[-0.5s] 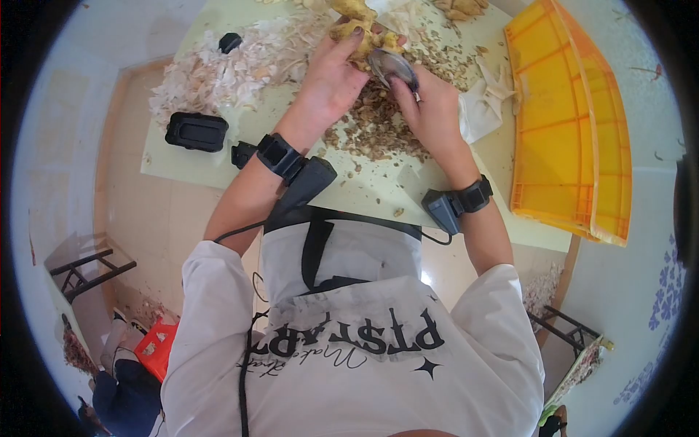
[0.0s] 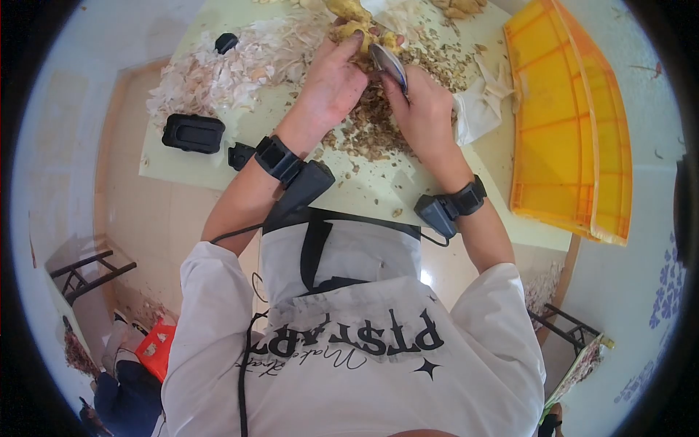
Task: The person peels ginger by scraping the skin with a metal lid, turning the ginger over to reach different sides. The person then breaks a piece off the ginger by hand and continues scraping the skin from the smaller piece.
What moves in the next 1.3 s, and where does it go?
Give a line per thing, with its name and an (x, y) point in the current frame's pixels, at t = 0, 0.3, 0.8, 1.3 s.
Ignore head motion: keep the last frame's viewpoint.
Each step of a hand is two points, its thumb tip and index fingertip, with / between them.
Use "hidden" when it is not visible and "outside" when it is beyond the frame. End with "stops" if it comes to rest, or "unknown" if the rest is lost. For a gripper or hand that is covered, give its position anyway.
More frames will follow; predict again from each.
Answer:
knobby ginger root: (359, 25) (367, 25) (366, 30) (375, 33)
left hand: (359, 32)/(369, 16) (362, 37)/(368, 19) (363, 37)/(372, 21) (369, 42)/(377, 23)
right hand: (383, 82)/(399, 85) (396, 74)/(393, 70) (397, 76)/(405, 73) (389, 88)/(399, 79)

